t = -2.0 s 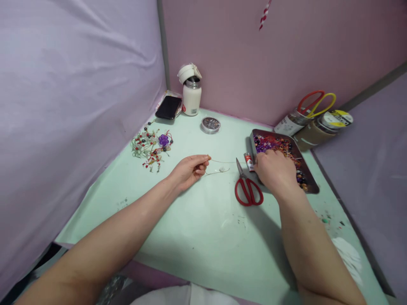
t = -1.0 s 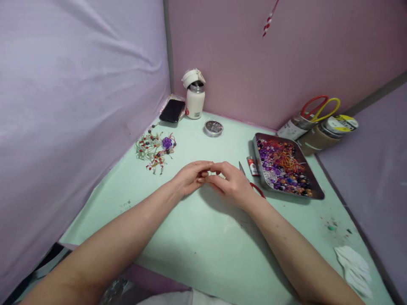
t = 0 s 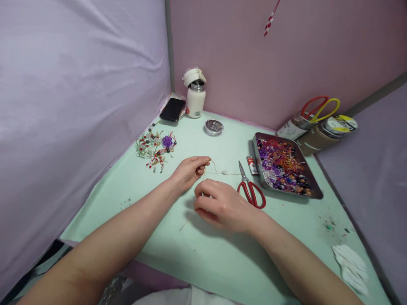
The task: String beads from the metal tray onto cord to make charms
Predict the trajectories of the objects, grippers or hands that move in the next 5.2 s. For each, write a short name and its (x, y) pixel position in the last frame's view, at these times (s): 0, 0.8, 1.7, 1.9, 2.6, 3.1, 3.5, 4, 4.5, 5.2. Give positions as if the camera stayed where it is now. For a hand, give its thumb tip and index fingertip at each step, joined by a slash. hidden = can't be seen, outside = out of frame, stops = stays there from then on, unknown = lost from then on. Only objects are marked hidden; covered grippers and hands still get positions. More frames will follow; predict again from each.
thin cord with small beads: (214, 171) (211, 168) (213, 169) (214, 168) (220, 168) (226, 170) (224, 168) (218, 166) stops
left hand: (212, 159)/(210, 161) (210, 161)/(210, 163) (211, 164)/(212, 166) (212, 165)/(215, 166) (219, 169)/(219, 169) (224, 175)/(222, 177) (222, 172)/(222, 172) (217, 162)/(217, 163) stops
right hand: (200, 206)/(200, 211) (217, 172)/(222, 177) (215, 171)/(218, 176) (214, 168)/(217, 173) (227, 157)/(227, 159) (261, 140)/(261, 142) (238, 150)/(240, 153) (231, 157)/(231, 153) (224, 158)/(222, 159) (219, 164)/(220, 166)

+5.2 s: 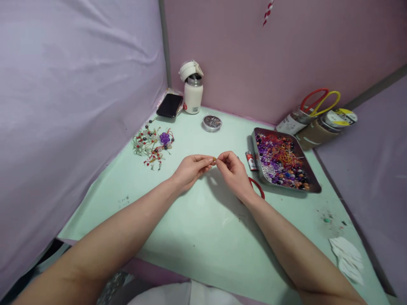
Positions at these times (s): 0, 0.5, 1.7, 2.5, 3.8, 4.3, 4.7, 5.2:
right hand: (217, 160)/(218, 162) (219, 161)/(220, 165) (219, 163)/(217, 163) (229, 157)/(229, 160) (224, 159)/(226, 161) (219, 164)/(220, 165) (221, 162)/(217, 164) (222, 160)/(221, 163)

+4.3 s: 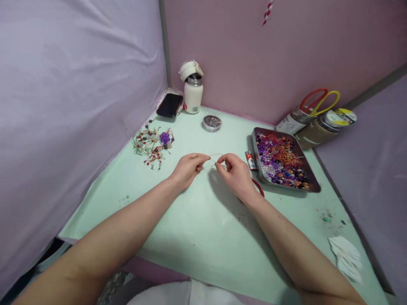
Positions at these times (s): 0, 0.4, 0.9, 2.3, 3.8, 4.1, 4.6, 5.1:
thin cord with small beads: (214, 159) (214, 162) (219, 165) (218, 164) (220, 167) (219, 164) (216, 163) (214, 162)
left hand: (211, 158)/(210, 160) (212, 160)/(212, 162) (216, 163)/(218, 166) (217, 163)/(221, 163) (217, 165)/(218, 165) (218, 166)/(219, 166) (217, 161)/(216, 161) (215, 159)/(215, 159)
right hand: (219, 164)/(220, 165) (221, 162)/(218, 163) (222, 159)/(221, 162) (217, 164)/(219, 171) (222, 159)/(222, 162) (219, 160)/(220, 163) (225, 158)/(222, 158) (223, 162)/(222, 165)

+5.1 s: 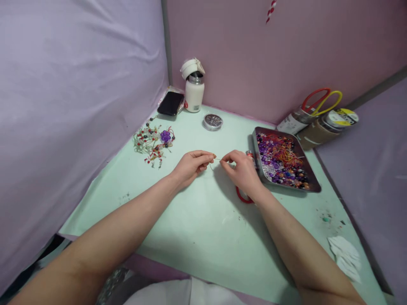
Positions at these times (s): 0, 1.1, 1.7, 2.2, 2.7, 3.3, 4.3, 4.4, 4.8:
left hand: (216, 157)/(216, 158) (216, 160)/(216, 162) (214, 157)/(211, 160) (212, 155)/(211, 156) (210, 152)/(209, 152) (211, 155)/(211, 154) (214, 159)/(216, 158) (215, 160)/(217, 159) (218, 164)/(220, 165)
right hand: (224, 161)/(223, 164) (209, 169)/(205, 164) (209, 174)/(204, 174) (209, 179)/(206, 183) (202, 201)/(201, 204) (221, 166)/(226, 172) (217, 165)/(220, 169) (216, 163)/(219, 165) (219, 160)/(218, 159)

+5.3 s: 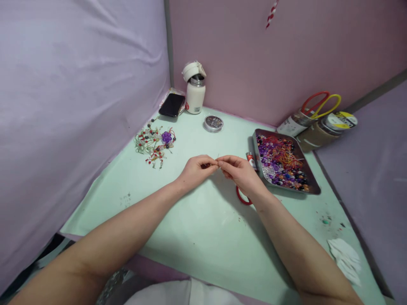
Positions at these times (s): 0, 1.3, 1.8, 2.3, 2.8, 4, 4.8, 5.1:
thin cord with small beads: (218, 164) (225, 169) (221, 162) stops
left hand: (218, 167)/(220, 169) (225, 172)/(228, 172) (219, 162)/(222, 162) (218, 163)/(220, 165) (216, 160)/(216, 159) stops
right hand: (218, 162)/(216, 162) (222, 159)/(219, 159) (226, 156)/(223, 156) (223, 160)/(223, 160) (221, 161)/(221, 160) (221, 163)/(219, 156) (221, 161)/(221, 165) (225, 160)/(225, 163)

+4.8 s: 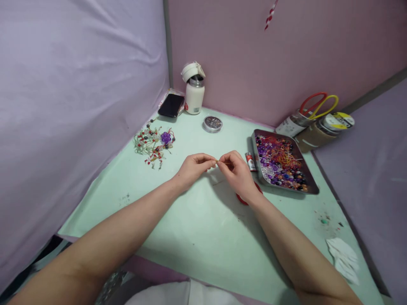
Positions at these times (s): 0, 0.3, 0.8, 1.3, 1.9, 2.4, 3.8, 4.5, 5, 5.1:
left hand: (217, 163)/(217, 163) (216, 161)/(216, 160) (214, 159)/(213, 160) (214, 156)/(217, 162) (215, 161)/(211, 162) (212, 159)/(209, 159) (220, 166)/(221, 167) (221, 169)/(223, 169) (218, 162)/(218, 164) (218, 162)/(218, 164)
right hand: (220, 162)/(220, 165) (224, 160)/(225, 163) (231, 157)/(232, 160) (228, 157)/(230, 161) (225, 158)/(228, 161) (220, 166)/(218, 168) (221, 166)/(223, 171) (220, 170)/(223, 171) (224, 161)/(222, 164) (222, 164)/(221, 167)

